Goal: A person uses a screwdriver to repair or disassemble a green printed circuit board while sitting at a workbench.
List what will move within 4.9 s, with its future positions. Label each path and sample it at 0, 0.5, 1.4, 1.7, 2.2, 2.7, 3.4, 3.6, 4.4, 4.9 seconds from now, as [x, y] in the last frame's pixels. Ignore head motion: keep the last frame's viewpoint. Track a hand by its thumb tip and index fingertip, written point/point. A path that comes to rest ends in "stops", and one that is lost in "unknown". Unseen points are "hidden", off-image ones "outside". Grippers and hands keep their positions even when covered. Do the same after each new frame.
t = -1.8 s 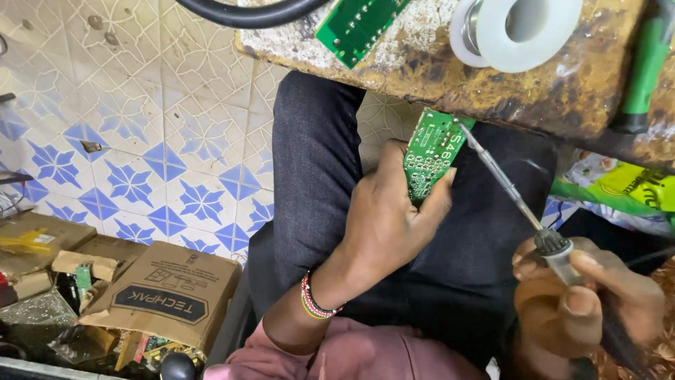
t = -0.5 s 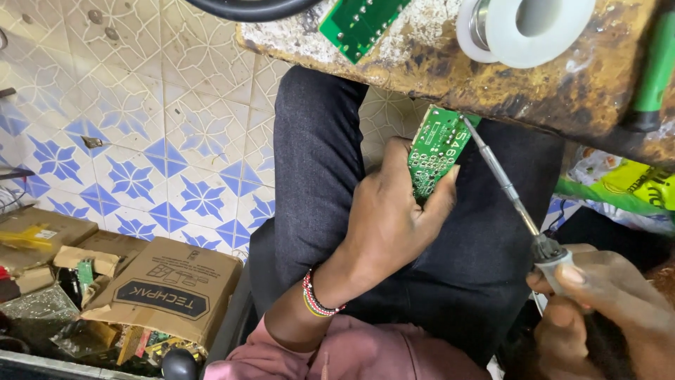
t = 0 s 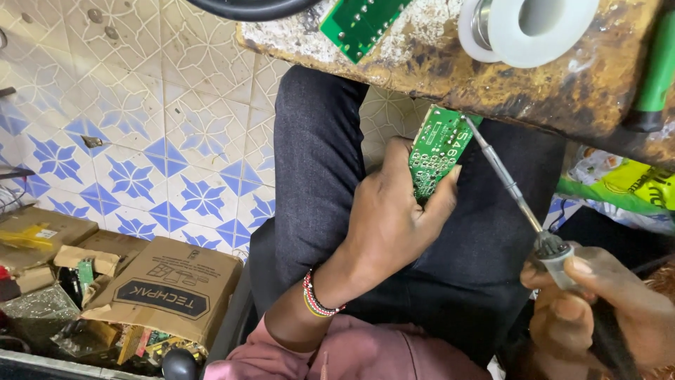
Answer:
soldering iron: [546, 242] [526, 247] [551, 245] [533, 253] [536, 257] [529, 260] [540, 257] [537, 261] [543, 254] [556, 236]
right hand: [566, 298]/[570, 252] [531, 304]/[538, 258] [573, 302]/[570, 256] [552, 322]/[558, 269] [551, 317]/[562, 270] [542, 317]/[551, 273] [571, 272]/[525, 276] [569, 275]/[522, 288] [567, 264]/[563, 289] [599, 272]/[548, 280]

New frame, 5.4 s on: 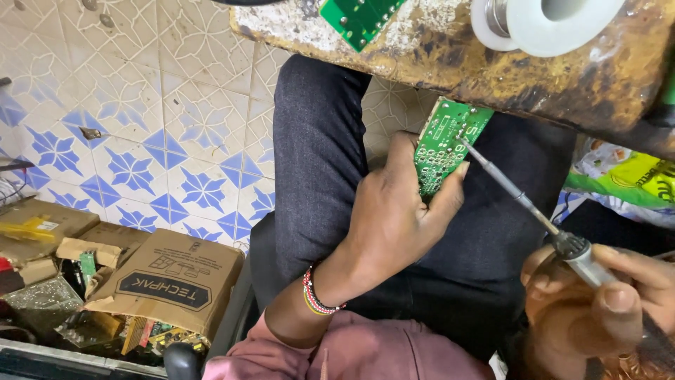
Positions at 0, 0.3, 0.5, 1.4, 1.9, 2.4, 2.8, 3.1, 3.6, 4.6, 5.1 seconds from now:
green circuit board with white connectors: [444, 149] [445, 147] [445, 147] [446, 147] [446, 149] [448, 148] [446, 149] [446, 147] [447, 148] [431, 202] [447, 275]
soldering iron: [565, 242] [568, 237] [567, 236] [548, 251] [549, 248] [542, 255] [555, 245] [551, 242] [544, 250] outside outside
left hand: [461, 173]/[420, 164] [462, 171]/[421, 162] [461, 171]/[420, 163] [463, 173]/[424, 161] [464, 174]/[424, 163] [466, 174]/[424, 163] [463, 172]/[422, 164] [462, 172]/[422, 162] [463, 174]/[425, 161] [455, 229]/[446, 209] [456, 324]/[454, 299]
right hand: [601, 254]/[548, 282] [617, 270]/[545, 273] [624, 278]/[588, 259] [570, 261]/[523, 271] [575, 256]/[519, 262] [556, 273]/[517, 279] [579, 254]/[523, 265] [571, 281]/[546, 252] [562, 282]/[533, 278] outside/[622, 301] [651, 343]/[630, 322]

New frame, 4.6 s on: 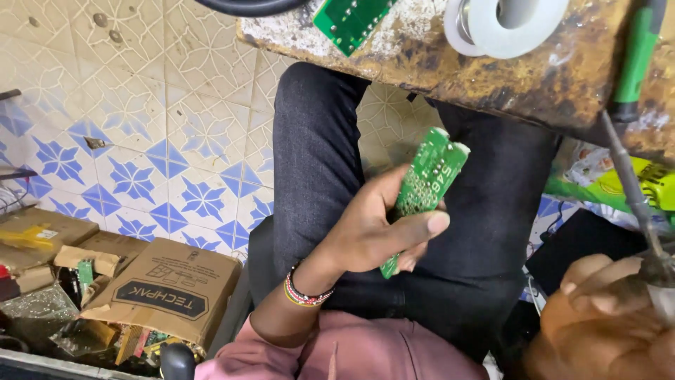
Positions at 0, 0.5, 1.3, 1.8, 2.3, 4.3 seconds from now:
green circuit board with white connectors: [424, 195] [438, 259] [425, 261] [429, 205] [432, 203] [377, 247]
soldering iron: [658, 259] outside [674, 332] [547, 310] [541, 321] hidden
green-handled screwdriver: [637, 55] [637, 55] [637, 55] [637, 55] [637, 55] [571, 268]
left hand: [445, 218]/[438, 202] [446, 303]/[445, 283] [446, 300]/[442, 279] [450, 229]/[413, 206] [448, 230]/[412, 204] [376, 237]/[393, 274]
right hand: outside/[605, 292] [632, 330]/[612, 311] [640, 323]/[661, 307] [563, 344]/[583, 327] [555, 358]/[581, 350] outside/[615, 320]

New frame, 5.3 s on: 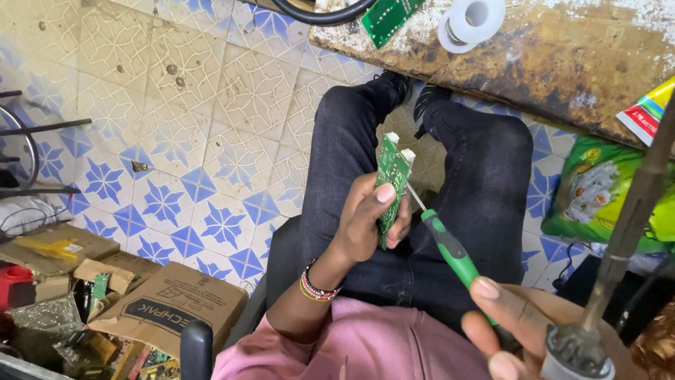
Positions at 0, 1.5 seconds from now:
green circuit board with white connectors: [391, 188] [410, 225]
soldering iron: [582, 338] [655, 276]
green-handled screwdriver: [451, 251] [527, 231]
left hand: [393, 188]/[403, 215] [438, 239]/[482, 216]
right hand: [519, 342]/[491, 285] [589, 244]/[633, 245]

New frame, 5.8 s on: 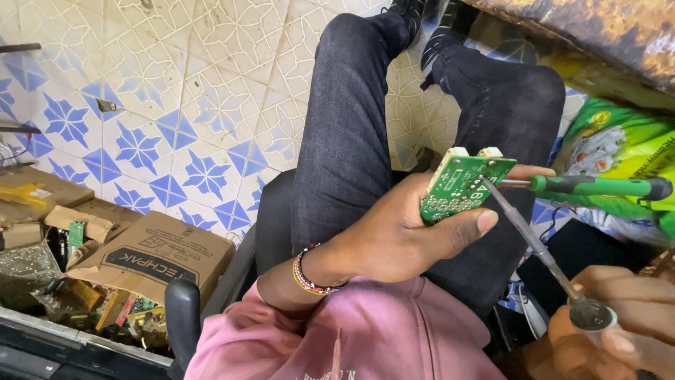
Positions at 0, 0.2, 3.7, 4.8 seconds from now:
green circuit board with white connectors: [462, 190] [460, 191] [469, 196] [473, 199]
soldering iron: [585, 308] [585, 312] [599, 319] [598, 326]
green-handled screwdriver: [582, 186] [582, 187] [592, 193] [596, 198]
left hand: [495, 217]/[538, 180] [493, 218]/[537, 180] [502, 224]/[546, 190] [504, 229]/[545, 192]
right hand: [610, 282]/[630, 281] [614, 292]/[641, 285] [634, 354]/[603, 331] [623, 302]/[649, 288]

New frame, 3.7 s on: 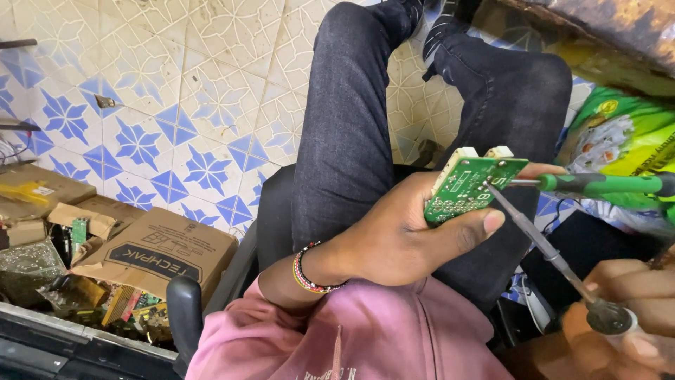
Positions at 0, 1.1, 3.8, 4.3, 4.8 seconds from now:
green circuit board with white connectors: [468, 189] [472, 192] [480, 197] [478, 197] [475, 202]
soldering iron: [601, 311] [601, 318] hidden hidden [615, 342]
green-handled screwdriver: [596, 184] [601, 189] [604, 201] [603, 202] [600, 207]
left hand: [502, 217]/[548, 182] [504, 222]/[547, 184] [509, 231]/[554, 195] [506, 234]/[544, 200] [506, 236]/[550, 201]
right hand: [637, 347]/[605, 324] [626, 294]/[653, 279] unknown

